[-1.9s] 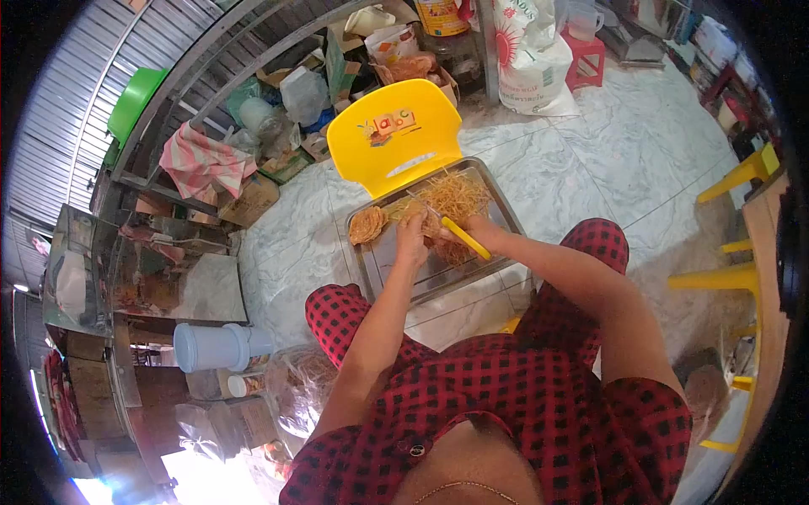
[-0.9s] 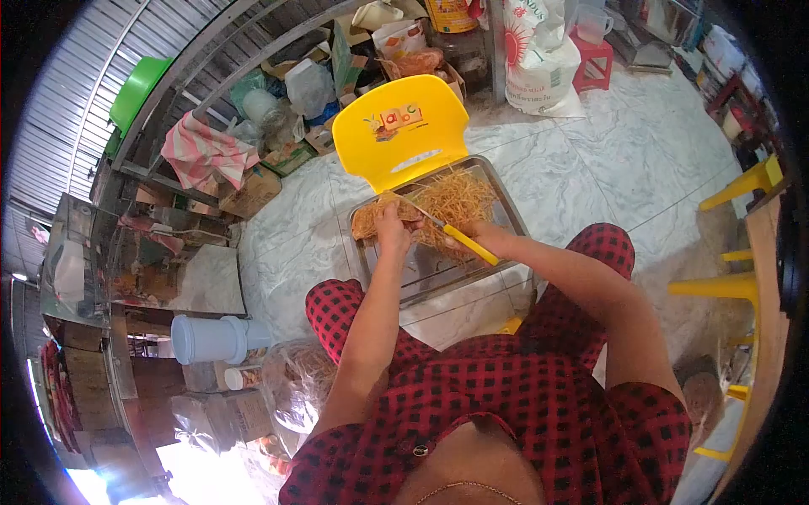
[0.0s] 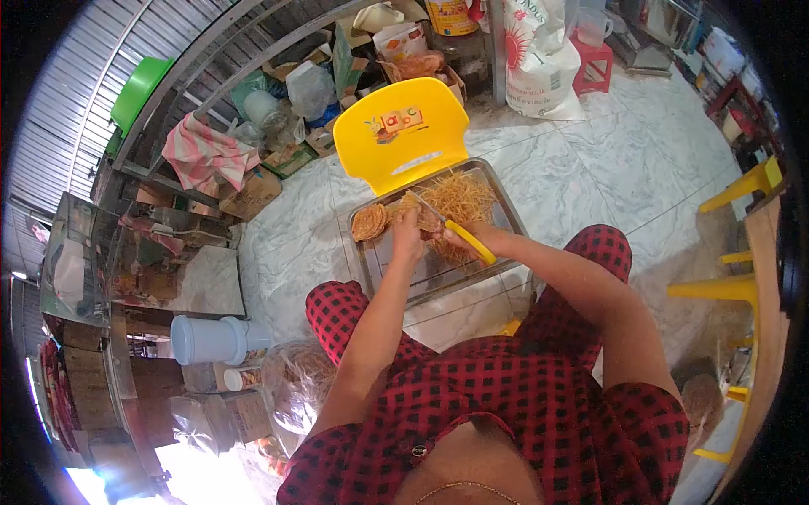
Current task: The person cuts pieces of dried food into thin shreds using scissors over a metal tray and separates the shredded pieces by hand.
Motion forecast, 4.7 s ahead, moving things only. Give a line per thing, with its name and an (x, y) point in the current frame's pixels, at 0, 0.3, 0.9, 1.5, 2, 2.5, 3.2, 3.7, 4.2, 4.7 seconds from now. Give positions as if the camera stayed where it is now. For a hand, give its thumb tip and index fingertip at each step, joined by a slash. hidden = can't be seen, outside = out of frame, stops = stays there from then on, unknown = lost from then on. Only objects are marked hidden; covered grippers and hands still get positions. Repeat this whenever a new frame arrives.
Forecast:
flat piece of dried food: (418, 215) (419, 213) (425, 213) (395, 208) (400, 208) (401, 208) (417, 213) (429, 220) (399, 209) (396, 209)
left hand: (414, 203)/(423, 207) (416, 203)/(423, 205) (422, 206)/(429, 206) (387, 197)/(398, 196) (393, 199)/(402, 200) (398, 201)/(405, 201) (412, 204)/(420, 202) (423, 208)/(428, 206) (392, 198)/(402, 199) (390, 198)/(399, 198)

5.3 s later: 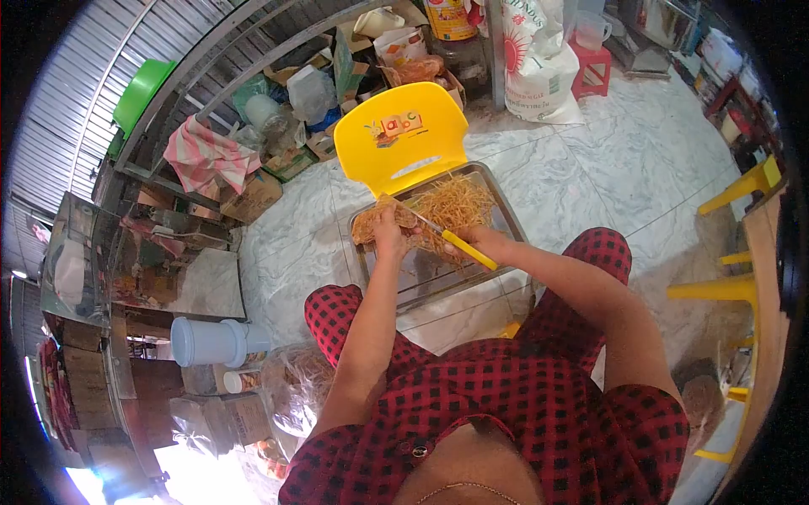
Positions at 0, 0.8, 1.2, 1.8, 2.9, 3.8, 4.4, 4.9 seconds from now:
flat piece of dried food: (397, 212) (403, 213) (415, 218) (429, 224) (391, 213) (403, 215) (401, 214) (414, 218)
left hand: (392, 202)/(399, 203) (399, 207)/(402, 204) (408, 208)/(413, 207) (425, 217)/(430, 213) (383, 203)/(387, 202) (397, 207)/(402, 206) (396, 207)/(403, 207) (408, 208)/(416, 209)

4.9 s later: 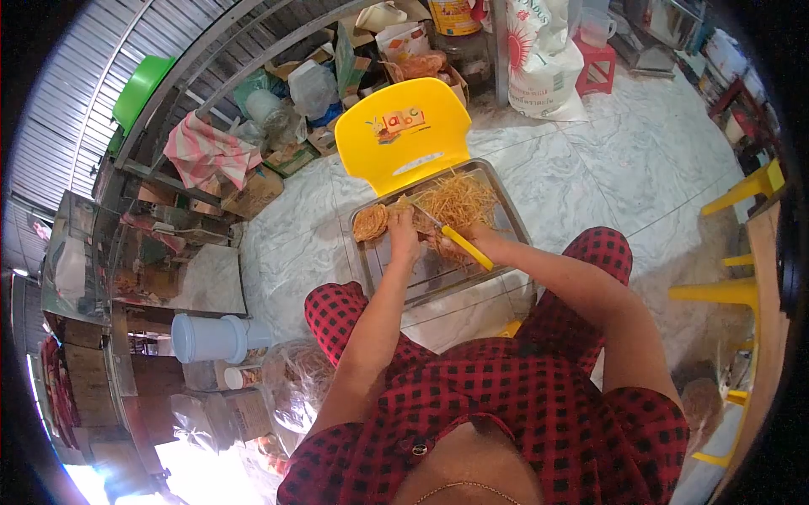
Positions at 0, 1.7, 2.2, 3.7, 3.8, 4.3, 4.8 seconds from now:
yellow-handled scissors: (449, 231) (407, 251) stops
left hand: (410, 206)/(418, 207) (381, 229)/(384, 218) (358, 239)/(362, 229) (355, 236)/(361, 227) (355, 236)/(360, 227) (361, 236)/(366, 228) (355, 233)/(359, 226)
right hand: (444, 245)/(453, 248) (317, 323)/(327, 287) unknown

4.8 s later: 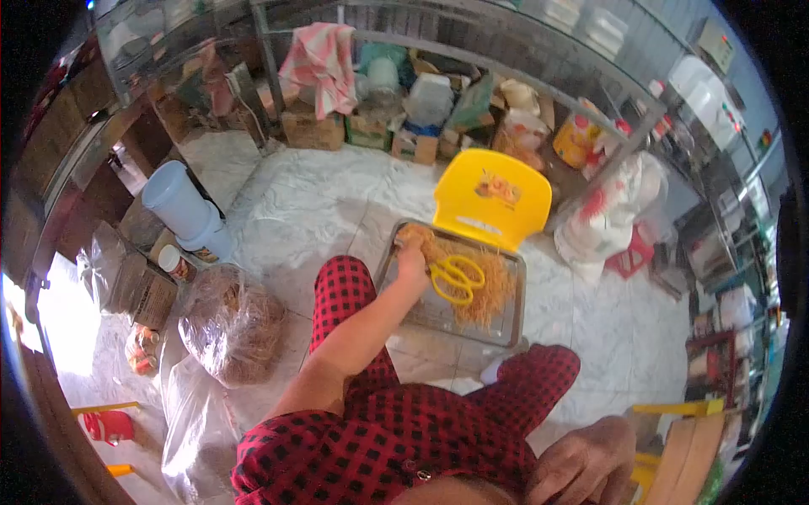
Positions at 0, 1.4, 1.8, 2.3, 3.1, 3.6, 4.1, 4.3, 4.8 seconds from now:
yellow-handled scissors: (447, 274) (545, 244) (544, 248) (537, 255) (519, 280) (493, 298) stops
flat piece of dried food: hidden hidden hidden (460, 270) (458, 253) (467, 250) stops
left hand: (420, 238)/(425, 235) (498, 315)/(499, 308) (485, 309)/(482, 302) (464, 263)/(464, 263) (462, 254)/(461, 251) (467, 246)/(465, 243) stops
right hand: (618, 480)/(567, 478) (544, 246)/(531, 255) (545, 249)/(531, 259) (542, 258)/(523, 268) (523, 282)/(508, 293) (492, 305)/(484, 310) stops

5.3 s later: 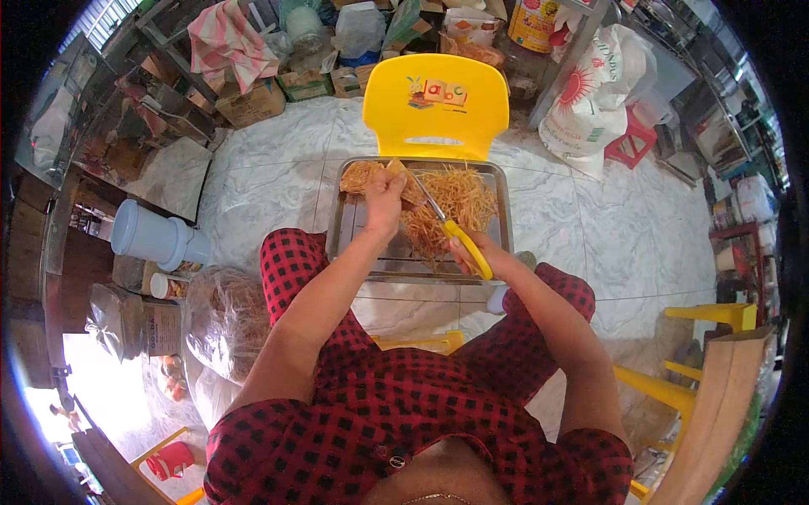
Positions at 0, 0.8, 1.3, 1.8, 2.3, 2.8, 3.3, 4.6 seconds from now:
flat piece of dried food: (404, 181) (414, 191) (414, 192) (419, 203) (422, 209) (403, 187) (380, 179) (404, 192)
left hand: (403, 174)/(404, 176) (409, 182)/(412, 183) (410, 182)/(414, 181) (408, 186)/(415, 183) (413, 190)/(419, 192) (391, 172)/(398, 177) (367, 162)/(375, 170) (392, 173)/(399, 179)
right hand: (449, 240)/(447, 245) (446, 237)/(446, 244) (447, 234)/(450, 245) (441, 233)/(443, 243) (440, 230)/(439, 236) (440, 229)/(438, 237) (437, 236)/(435, 244) (434, 234)/(435, 239)

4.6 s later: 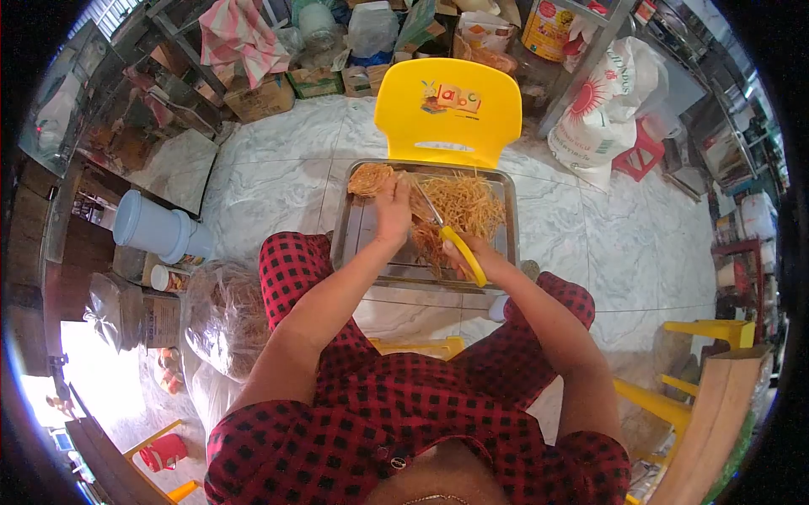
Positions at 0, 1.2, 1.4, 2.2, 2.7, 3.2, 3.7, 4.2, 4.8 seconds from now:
flat piece of dried food: (415, 198) (413, 197) (394, 184) (395, 185) (404, 188) (406, 189) (416, 199) (429, 213) (390, 178)
left hand: (403, 178)/(410, 185) (402, 180)/(408, 180) (382, 169)/(390, 168) (384, 169)/(392, 174) (394, 170)/(399, 174) (397, 172)/(404, 176) (408, 183)/(414, 189) (419, 191)/(424, 191) (376, 163)/(384, 171)

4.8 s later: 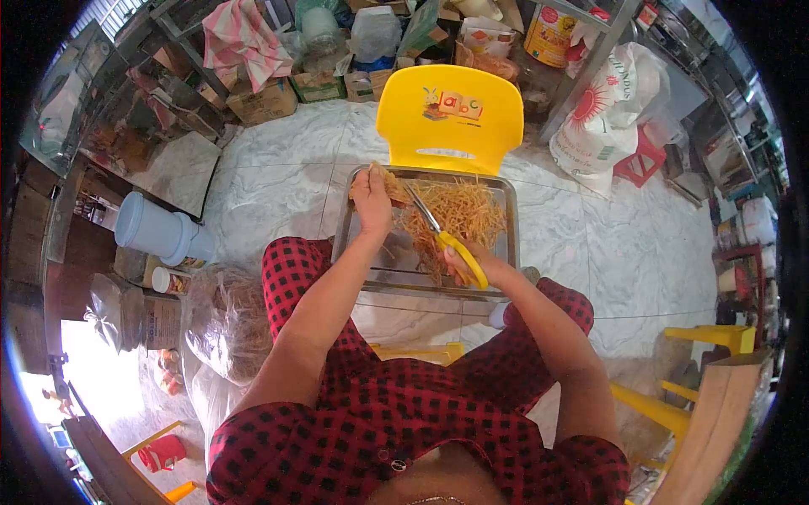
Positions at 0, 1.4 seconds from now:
flat piece of dried food: (391, 186) (407, 194)
left hand: (377, 170)/(385, 179) (396, 177)/(402, 186)

